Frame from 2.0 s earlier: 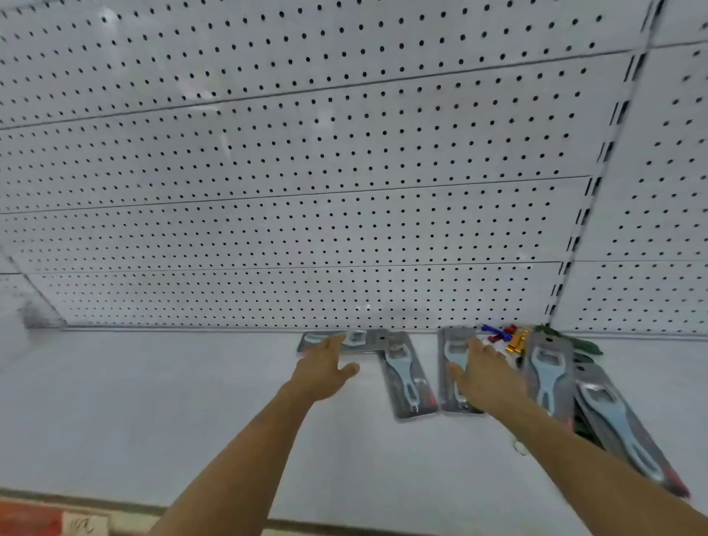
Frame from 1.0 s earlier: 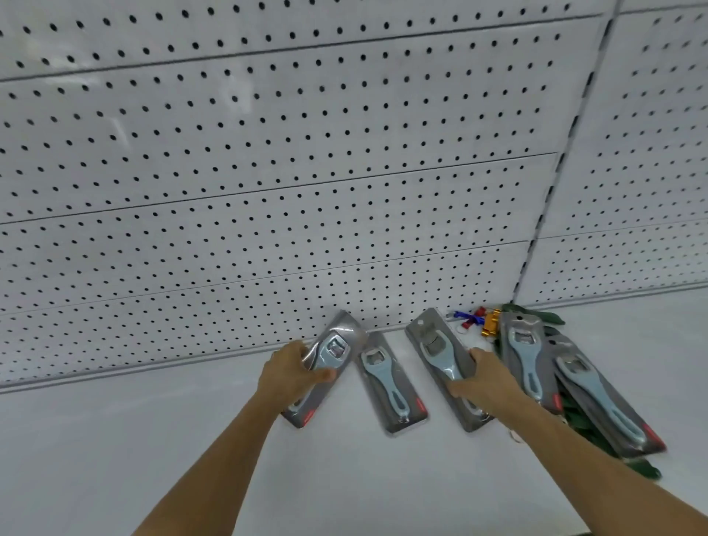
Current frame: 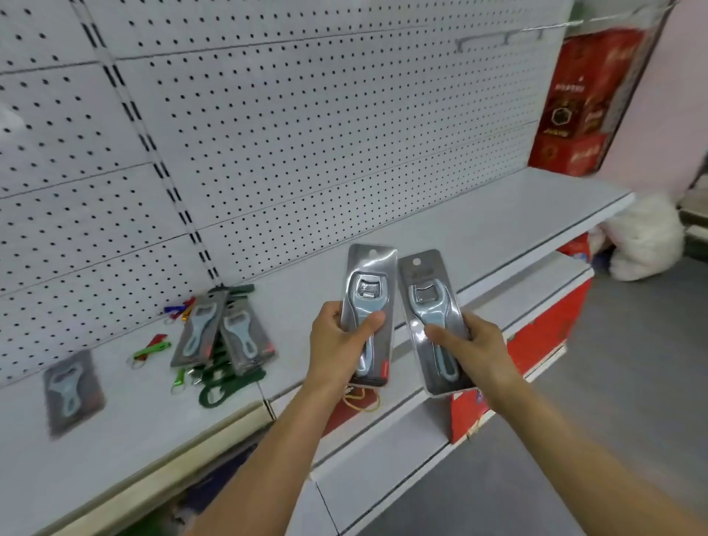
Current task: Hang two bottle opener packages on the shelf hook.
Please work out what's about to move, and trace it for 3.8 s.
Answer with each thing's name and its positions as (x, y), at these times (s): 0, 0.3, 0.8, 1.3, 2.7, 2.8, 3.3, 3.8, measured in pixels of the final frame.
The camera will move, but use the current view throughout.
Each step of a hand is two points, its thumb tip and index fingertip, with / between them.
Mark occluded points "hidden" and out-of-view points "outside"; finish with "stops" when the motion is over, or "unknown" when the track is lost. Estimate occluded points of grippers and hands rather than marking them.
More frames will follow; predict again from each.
packaged light blue bottle opener: (368, 315) (459, 277) (553, 197) (610, 155) (652, 66) (649, 66) (620, 68) (604, 63)
packaged light blue bottle opener: (435, 322) (522, 289) (610, 201) (654, 154) (680, 47) (671, 51) (624, 55) (600, 57)
left hand: (383, 314)/(361, 311) (473, 277)/(452, 275) (559, 192)/(546, 198) (616, 149)/(603, 153) (662, 57)/(649, 61) (658, 58)/(646, 62) (629, 59)/(617, 65) (612, 55)/(599, 60)
right hand: (426, 325)/(435, 328) (524, 285)/(524, 295) (608, 201)/(608, 196) (657, 146)/(649, 149) (679, 39)/(674, 40) (669, 44)/(664, 45) (621, 50)/(617, 58) (597, 56)/(594, 60)

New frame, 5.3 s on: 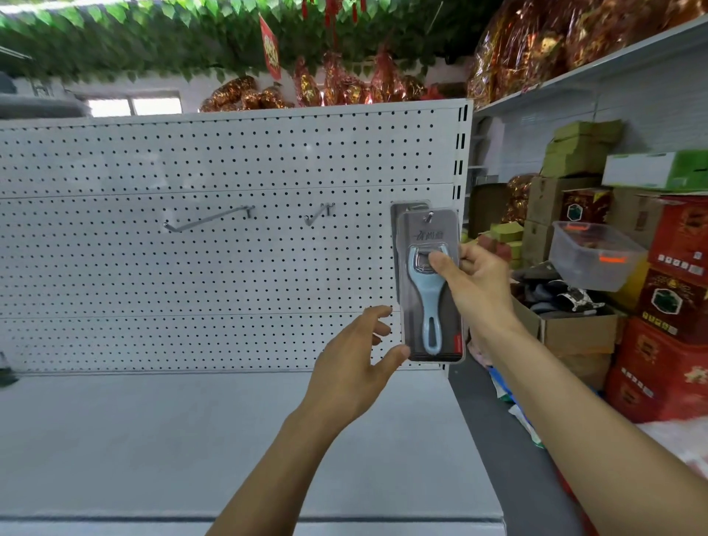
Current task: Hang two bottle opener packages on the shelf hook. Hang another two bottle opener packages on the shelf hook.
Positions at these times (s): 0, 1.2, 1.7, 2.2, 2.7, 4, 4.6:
packaged light blue bottle opener: (431, 285) (407, 265) stops
left hand: (407, 343)/(392, 304) (327, 473)/(310, 436) outside outside outside outside outside
right hand: (433, 252)/(434, 254) (365, 456)/(363, 426) outside outside outside outside outside

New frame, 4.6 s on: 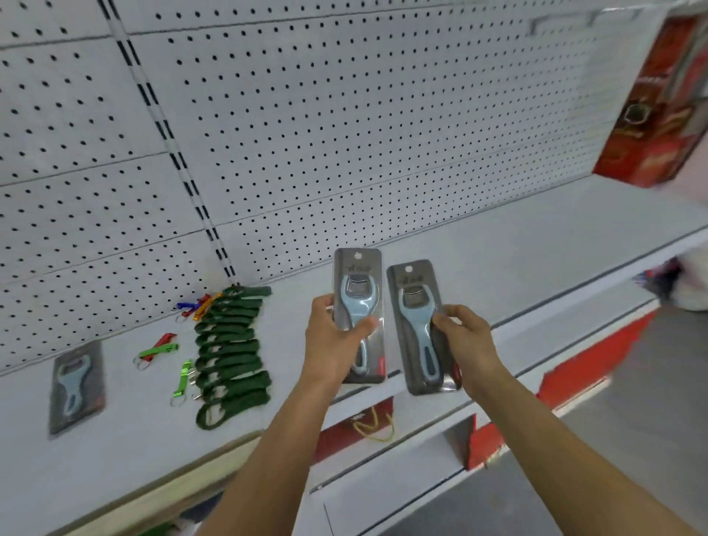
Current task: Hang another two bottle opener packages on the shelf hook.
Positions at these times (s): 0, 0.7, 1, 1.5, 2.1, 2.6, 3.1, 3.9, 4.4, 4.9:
packaged light blue bottle opener: (360, 315) (693, 311) outside outside outside outside outside outside outside outside
packaged light blue bottle opener: (423, 326) outside outside outside outside outside outside outside stops
left hand: (380, 318)/(345, 298) outside/(676, 287) outside outside outside outside outside outside outside outside
right hand: (434, 312)/(431, 313) outside outside outside outside outside outside outside outside outside

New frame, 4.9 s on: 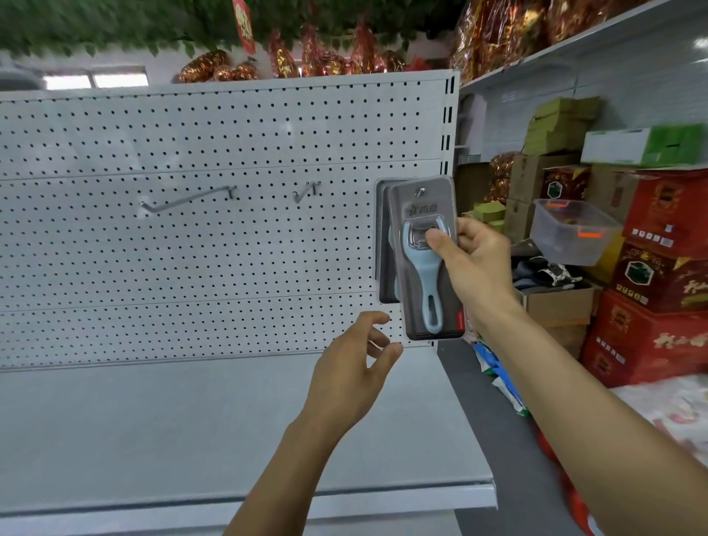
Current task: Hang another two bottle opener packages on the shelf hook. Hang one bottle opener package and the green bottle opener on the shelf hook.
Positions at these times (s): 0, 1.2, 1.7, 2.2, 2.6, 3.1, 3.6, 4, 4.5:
left hand: (399, 341)/(391, 317) (305, 535)/(291, 490) outside outside outside outside outside outside outside
right hand: (429, 230)/(429, 230) (341, 515)/(337, 477) outside outside outside outside outside outside outside

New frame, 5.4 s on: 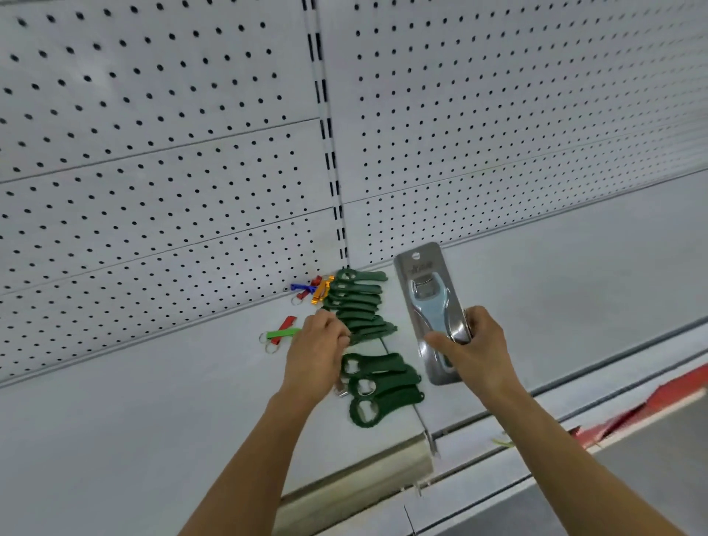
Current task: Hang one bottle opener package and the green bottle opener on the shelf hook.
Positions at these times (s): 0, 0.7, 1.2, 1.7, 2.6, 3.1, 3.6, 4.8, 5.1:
packaged light blue bottle opener: (435, 313) outside outside outside outside outside outside outside outside
dark green bottle opener: (365, 333) (670, 342) outside outside outside outside outside outside outside
left hand: (346, 330)/(347, 334) (657, 296)/(653, 304) outside outside outside outside outside outside outside
right hand: (427, 335)/(448, 322) outside outside outside outside outside outside outside outside

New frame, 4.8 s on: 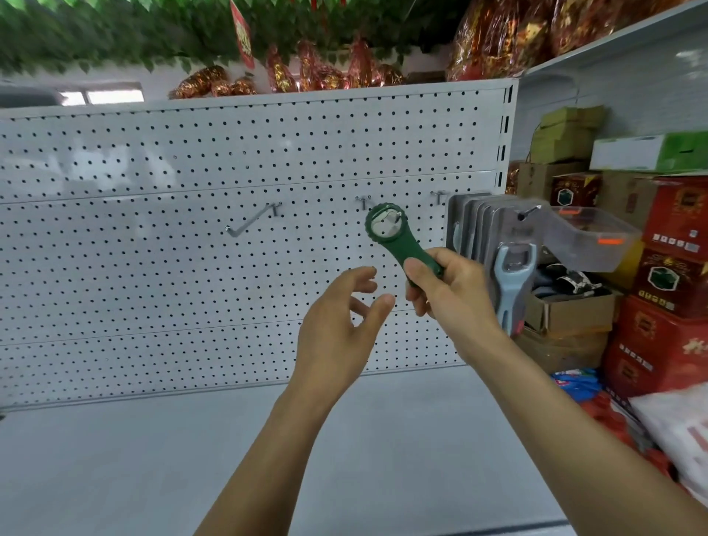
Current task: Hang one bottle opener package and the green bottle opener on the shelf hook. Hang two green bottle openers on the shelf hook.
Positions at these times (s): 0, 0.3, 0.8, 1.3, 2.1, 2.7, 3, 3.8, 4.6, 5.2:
dark green bottle opener: (404, 242) (393, 238) (382, 231) stops
left hand: (390, 293)/(378, 268) (375, 309)/(367, 287) (344, 332)/(344, 317) (300, 461)/(300, 427) outside outside outside outside outside outside
right hand: (410, 262)/(408, 275) (398, 257)/(396, 267) (386, 290)/(383, 291) (324, 463)/(331, 435) outside outside outside outside outside outside

